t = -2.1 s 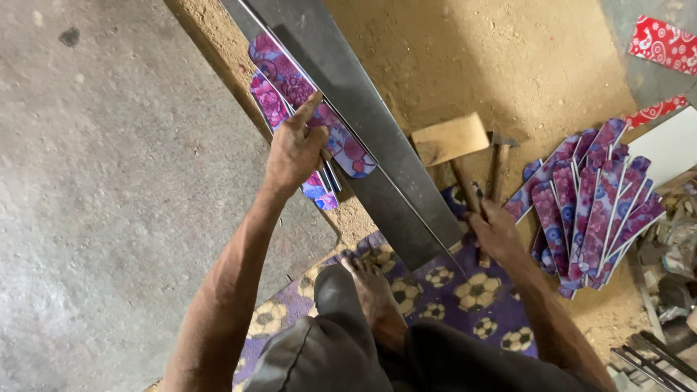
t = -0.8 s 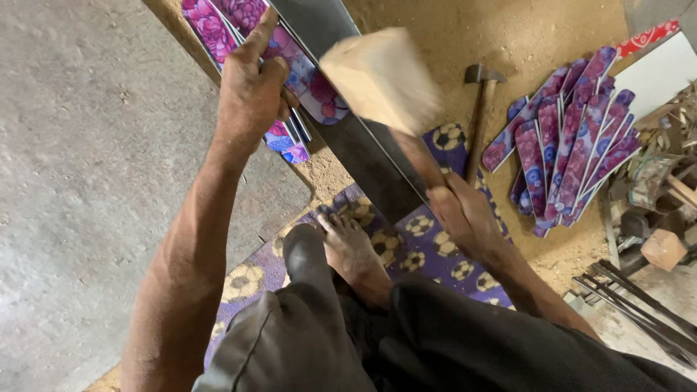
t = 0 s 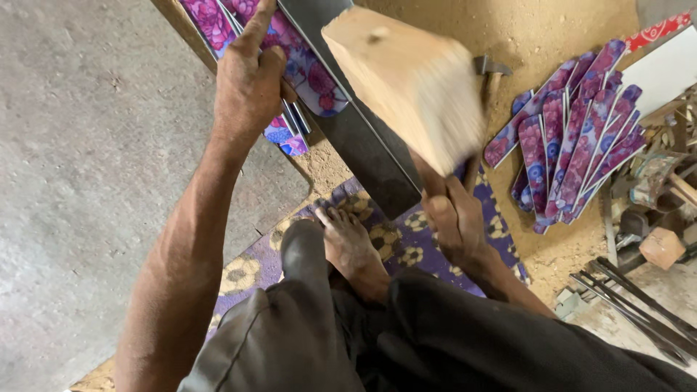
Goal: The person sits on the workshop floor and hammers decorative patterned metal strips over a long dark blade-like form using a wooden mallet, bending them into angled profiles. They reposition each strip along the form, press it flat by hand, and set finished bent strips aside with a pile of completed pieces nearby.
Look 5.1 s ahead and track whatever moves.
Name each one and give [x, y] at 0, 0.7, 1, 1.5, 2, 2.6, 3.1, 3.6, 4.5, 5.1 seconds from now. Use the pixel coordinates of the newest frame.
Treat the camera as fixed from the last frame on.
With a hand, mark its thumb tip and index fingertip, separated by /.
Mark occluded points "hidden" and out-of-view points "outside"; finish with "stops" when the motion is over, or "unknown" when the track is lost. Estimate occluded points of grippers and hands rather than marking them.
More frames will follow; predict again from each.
wooden mallet: [405, 93] [394, 85] [397, 87] [496, 66] [379, 38] outside outside outside [394, 67] [405, 129]
thin metal rod: [359, 115] [341, 106] [333, 108] [322, 106] [326, 114] [329, 113] [330, 106] [332, 105] [337, 112] [339, 108]
purple floral metal strip: [294, 52] [281, 48] [280, 44] [289, 53] [295, 70] [294, 68] [294, 65] [287, 60] [276, 57] [275, 52]
left hand: [272, 54]/outside [283, 81]/[279, 27] outside outside outside outside outside outside outside outside
right hand: [433, 191]/[427, 189] [435, 189]/[429, 192] [439, 194]/[431, 202] [435, 187]/[417, 201] [412, 169]/[404, 185] [376, 133]/[375, 157] [370, 123]/[368, 146] [365, 125]/[363, 149] [419, 179]/[410, 192] [439, 222]/[435, 221]

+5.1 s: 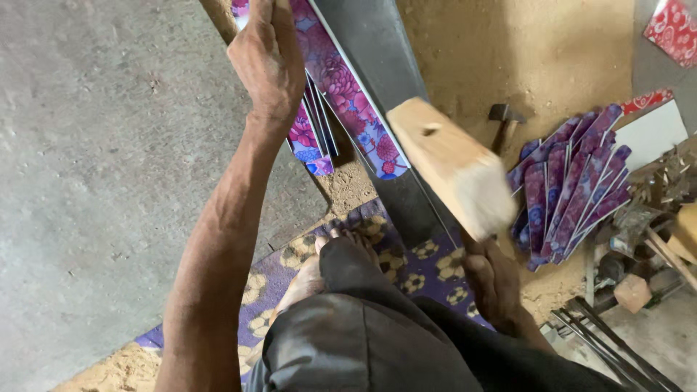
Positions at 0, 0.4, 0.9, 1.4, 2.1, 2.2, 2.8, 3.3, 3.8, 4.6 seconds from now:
wooden mallet: [452, 172] [563, 196] [392, 73] [517, 104] [616, 197] [644, 215] [564, 197] [605, 234] [623, 259] [527, 217]
thin metal rod: [397, 147] [404, 154] [403, 153] [399, 156] [449, 153] [482, 160] [469, 187] [473, 199] [479, 202] [466, 161]
purple floral metal strip: [346, 87] [353, 99] [356, 113] [351, 115] [445, 126] [479, 125] [466, 153] [466, 160] [471, 164] [463, 124]
left hand: outside/[277, 1] [297, 23]/[297, 7] [299, 33]/[294, 18] [298, 56]/[278, 25] [459, 148]/[459, 133] [477, 144]/[486, 135] [468, 160]/[462, 155] [456, 160]/[461, 153] [458, 155]/[465, 149] [453, 80]/[445, 102]
right hand: [482, 267]/[472, 264] [476, 237]/[464, 240] [454, 208]/[446, 210] [456, 218]/[466, 222] [511, 259]/[510, 268] [526, 265]/[524, 273] [499, 262]/[500, 271] [552, 286]/[541, 287] [569, 300]/[544, 288] [438, 260]/[431, 229]

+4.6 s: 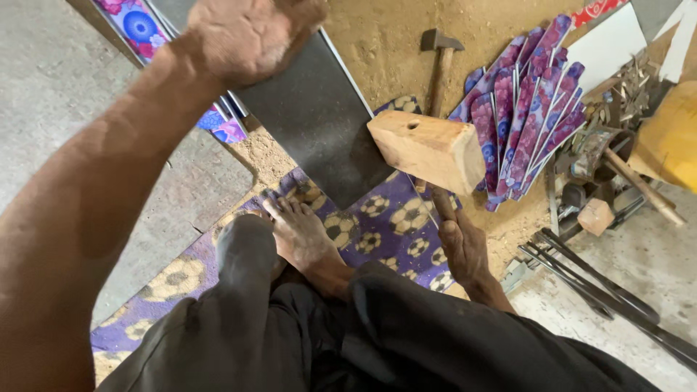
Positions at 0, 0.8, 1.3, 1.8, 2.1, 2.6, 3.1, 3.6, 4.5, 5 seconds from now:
wooden mallet: [427, 152] [454, 59] [606, 128] [424, 115] [487, 167] [499, 138] [451, 51] [537, 43] [571, 6] outside
thin metal rod: [359, 96] [370, 114] [378, 130] [346, 82] [378, 125] [376, 126] [338, 51] [347, 66] [348, 72] [347, 72]
purple floral metal strip: [330, 46] [327, 46] [332, 57] [330, 58] [333, 58] [333, 56] [321, 23] [325, 34] stops
left hand: outside/[297, 16] [302, 26]/[300, 22] [301, 26]/[292, 29] [311, 30]/[296, 27] [309, 26]/[302, 21] [313, 30]/[303, 26] [387, 106]/[368, 108] [374, 133]/[367, 129] [384, 129]/[372, 124] [385, 123]/[372, 124]
right hand: [331, 216]/[326, 181] [275, 231]/[271, 200] [277, 228]/[270, 205] [275, 229]/[272, 204] [284, 230]/[276, 206] [451, 214]/[460, 179] [398, 163]/[399, 148] [447, 161]/[430, 154] [443, 107]/[432, 108] [446, 107]/[432, 111]

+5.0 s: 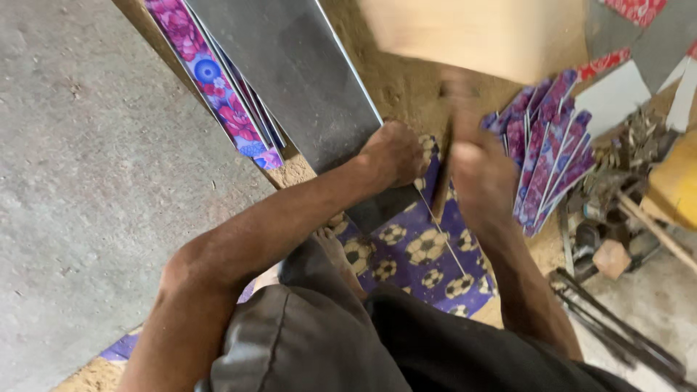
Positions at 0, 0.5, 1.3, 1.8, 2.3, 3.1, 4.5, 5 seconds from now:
wooden mallet: [463, 38] [625, 132] [589, 90] [621, 110] [503, 123] [484, 135] [461, 120] [409, 18]
thin metal rod: [379, 118] [381, 117] [390, 131] [389, 131] [384, 112] [423, 130] [447, 102] [447, 102]
purple floral metal strip: [364, 89] [366, 89] [373, 105] [372, 105] [368, 90] [374, 91] [335, 83] [347, 86]
left hand: [412, 162]/[400, 163] [410, 168]/[398, 167] [440, 204]/[398, 192] [438, 196]/[399, 188] [422, 186]/[397, 173] [335, 49]/[341, 43] [306, 36]/outside [330, 106]/[290, 26]
right hand: [471, 154]/[457, 156] [488, 176]/[471, 181] [513, 197]/[484, 189] [518, 194]/[491, 172] [447, 209]/[454, 195] [477, 215]/[475, 207] [433, 208]/[434, 208] [454, 136]/[441, 140]

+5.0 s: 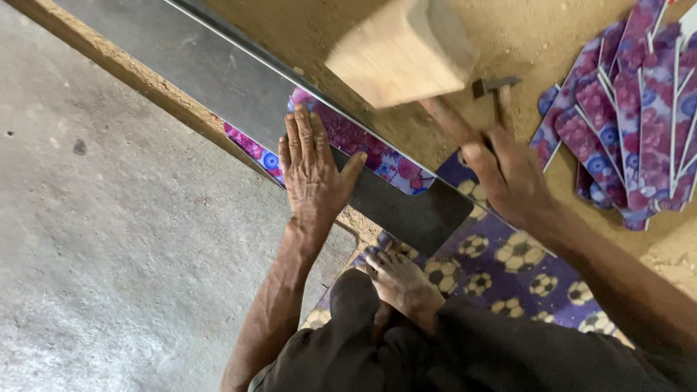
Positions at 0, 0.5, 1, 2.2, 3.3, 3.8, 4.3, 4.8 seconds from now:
wooden mallet: [403, 57] [367, 93] [436, 110] [444, 113] stops
thin metal rod: [354, 122] [354, 122] [354, 122] [322, 55] [432, 219] [366, 113] [415, 100] [383, 119]
purple floral metal strip: [359, 142] [356, 149] [358, 147] [372, 111] outside [657, 173] stops
floral metal strip with blue circle: [270, 161] [270, 161] [270, 161] [270, 161] [270, 161] [270, 161] [287, 162] [161, 230]
left hand: [362, 156]/[309, 112] [362, 158]/[307, 115] [366, 160]/[313, 118] [256, 155]/[265, 144] unknown
right hand: [476, 148]/[475, 151] [456, 148]/[462, 157] [497, 179]/[485, 166] [418, 137]/[410, 131] [684, 187]/outside [501, 228]/[498, 221] [497, 234]/[489, 232] [485, 236]/[480, 232]

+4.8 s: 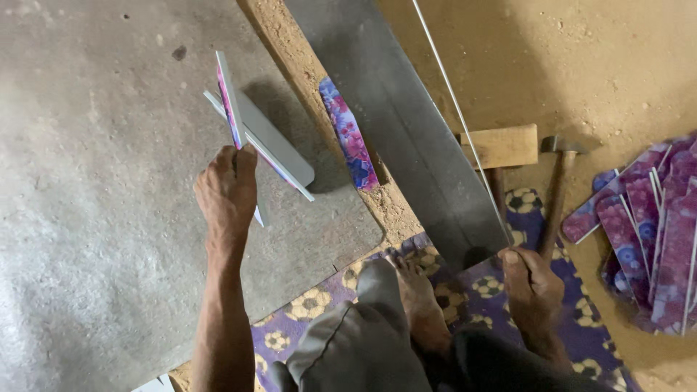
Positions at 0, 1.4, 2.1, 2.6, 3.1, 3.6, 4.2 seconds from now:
thin metal rod: [462, 120] [426, 121] [412, 104] [384, 112] [394, 136] stops
floral metal strip with blue circle: [236, 136] [186, 200] [376, 107] [370, 116] [366, 116] [367, 112] [374, 117]
left hand: [247, 150]/[247, 169] [207, 209]/[199, 215] [399, 125]/[406, 131] [372, 124]/[358, 105] [369, 137]/[368, 108] [378, 142]/[372, 102] [380, 145]/[374, 101]
right hand: [510, 254]/[504, 252] [494, 258]/[490, 254] [484, 255]/[483, 244] [471, 253]/[474, 242] [517, 229]/[528, 220] [529, 223]/[530, 229] [513, 264]/[505, 251]

